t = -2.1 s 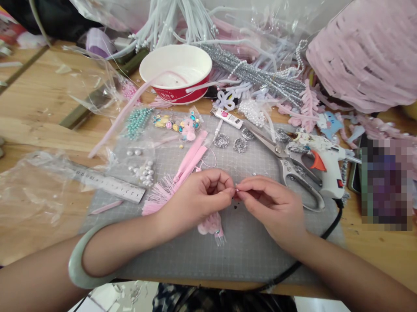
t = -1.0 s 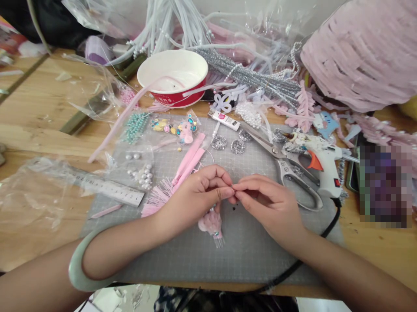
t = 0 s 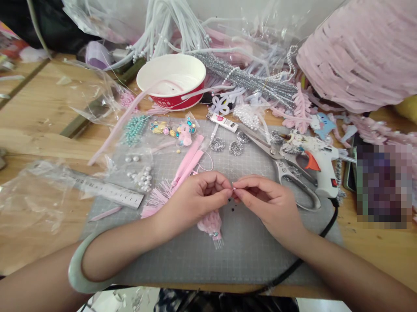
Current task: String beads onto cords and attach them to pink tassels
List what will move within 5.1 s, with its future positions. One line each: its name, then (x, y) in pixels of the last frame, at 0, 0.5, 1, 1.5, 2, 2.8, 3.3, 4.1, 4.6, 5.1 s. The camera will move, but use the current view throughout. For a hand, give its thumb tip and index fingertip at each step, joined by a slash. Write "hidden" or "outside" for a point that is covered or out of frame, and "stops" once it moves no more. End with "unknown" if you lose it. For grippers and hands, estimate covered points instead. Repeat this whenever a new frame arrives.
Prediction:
pink tassel with butterfly charm and cord: (208, 223) (209, 221) (208, 221) (207, 222) (211, 228) (208, 231) stops
right hand: (237, 194)/(232, 190) (238, 192)/(236, 187) (244, 189)/(247, 188) (240, 195)/(240, 194) (237, 192)/(240, 187) (238, 195)/(234, 189) (236, 196)/(233, 191) (236, 198)/(233, 193) (236, 197)/(233, 194) (235, 197)/(230, 195)

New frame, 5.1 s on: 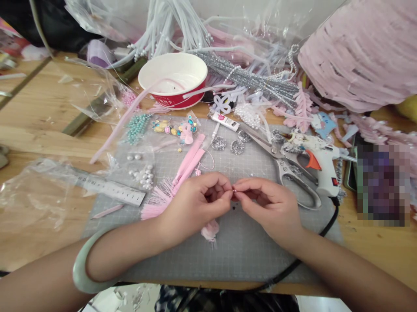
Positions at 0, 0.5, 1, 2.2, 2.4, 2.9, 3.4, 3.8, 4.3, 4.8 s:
pink tassel with butterfly charm and cord: (209, 229) (210, 228) (210, 226) (209, 220) stops
left hand: (231, 194)/(229, 200) (233, 191)/(233, 199) (235, 191)/(231, 200) (234, 188)/(231, 189) (235, 187)/(230, 189) (236, 189)/(230, 189) (235, 188)/(227, 187) (234, 186)/(226, 186) (236, 186)/(226, 184) (237, 188)/(232, 187)
right hand: (237, 195)/(232, 193) (239, 194)/(232, 192) (241, 192)/(233, 191) (238, 192)/(234, 191) (237, 193)/(235, 191) (237, 195)/(234, 191) (237, 195)/(232, 190) (239, 192)/(230, 188) (240, 190)/(230, 191) (240, 186)/(234, 189)

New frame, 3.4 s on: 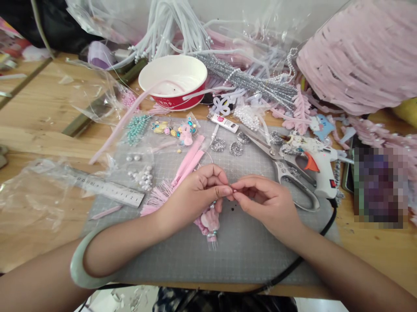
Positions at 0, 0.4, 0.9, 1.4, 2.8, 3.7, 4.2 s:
left hand: (233, 189)/(225, 188) (232, 188)/(224, 187) (234, 188)/(225, 186) (235, 189)/(231, 188) (230, 195)/(226, 199) stops
right hand: (235, 197)/(231, 191) (237, 193)/(228, 189) (238, 192)/(229, 192) (239, 188)/(233, 191) (237, 195)/(232, 193) (238, 193)/(232, 188) (239, 192)/(237, 198)

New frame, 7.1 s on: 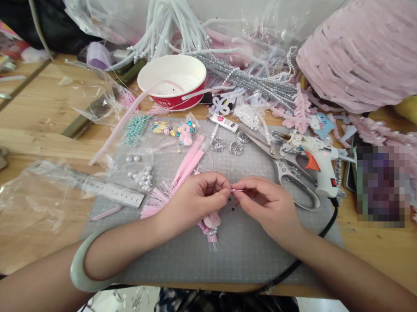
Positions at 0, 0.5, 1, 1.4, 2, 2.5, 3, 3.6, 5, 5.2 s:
pink tassel with butterfly charm and cord: (210, 221) (210, 220) (210, 220) (210, 211) (218, 219) (265, 275) (266, 226) (258, 213) (276, 254) (276, 252)
left hand: (231, 191)/(227, 198) (231, 190)/(227, 200) (232, 189)/(227, 197) (236, 184)/(233, 193) (248, 202)/(260, 195) (329, 283)/(336, 251) (271, 187)/(267, 165) (258, 175)/(255, 161) (278, 212)/(282, 214) (283, 219)/(286, 218)
right hand: (235, 195)/(229, 193) (237, 193)/(233, 192) (237, 192)/(234, 195) (250, 179)/(246, 185) (265, 177)/(259, 187) (330, 212)/(314, 215) outside outside (281, 206)/(265, 191) (282, 205)/(271, 196)

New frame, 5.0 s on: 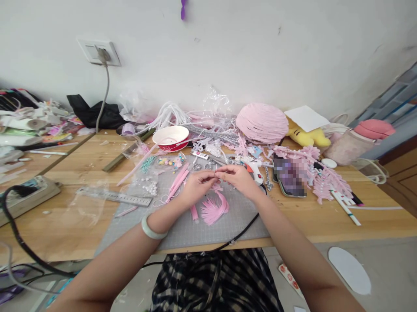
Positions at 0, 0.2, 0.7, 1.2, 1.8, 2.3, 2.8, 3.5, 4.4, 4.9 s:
pink tassel with butterfly charm and cord: (223, 201) (222, 200) (224, 199) (224, 201) (223, 200) (222, 188) (229, 177) (234, 197) (227, 201) (227, 202)
left hand: (219, 179)/(222, 181) (221, 180)/(224, 182) (220, 177)/(215, 176) (220, 178)/(220, 177) (223, 182)/(221, 177) (229, 193)/(228, 192) (225, 181)/(225, 190) (229, 207)/(223, 215) (220, 177)/(221, 179) (219, 177)/(221, 176)
right hand: (217, 173)/(215, 174) (218, 174)/(217, 175) (221, 168)/(220, 171) (221, 168)/(222, 170) (228, 162)/(228, 165) (246, 150)/(246, 155) (263, 142)/(265, 146) (244, 151)/(244, 156) (223, 170)/(222, 172) (221, 169)/(221, 171)

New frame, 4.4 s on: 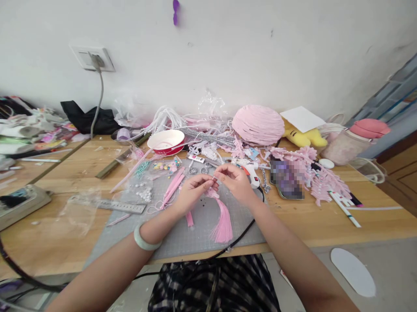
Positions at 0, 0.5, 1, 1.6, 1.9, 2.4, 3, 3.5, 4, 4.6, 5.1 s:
left hand: (215, 181)/(216, 184) (213, 182)/(215, 180) (214, 184)/(216, 183) (215, 184)/(218, 181) (215, 184)/(218, 180) (215, 184)/(218, 180) (215, 183)/(217, 179) (214, 182)/(216, 178) (208, 178)/(212, 173) (201, 174)/(201, 165) (201, 175)/(202, 165)

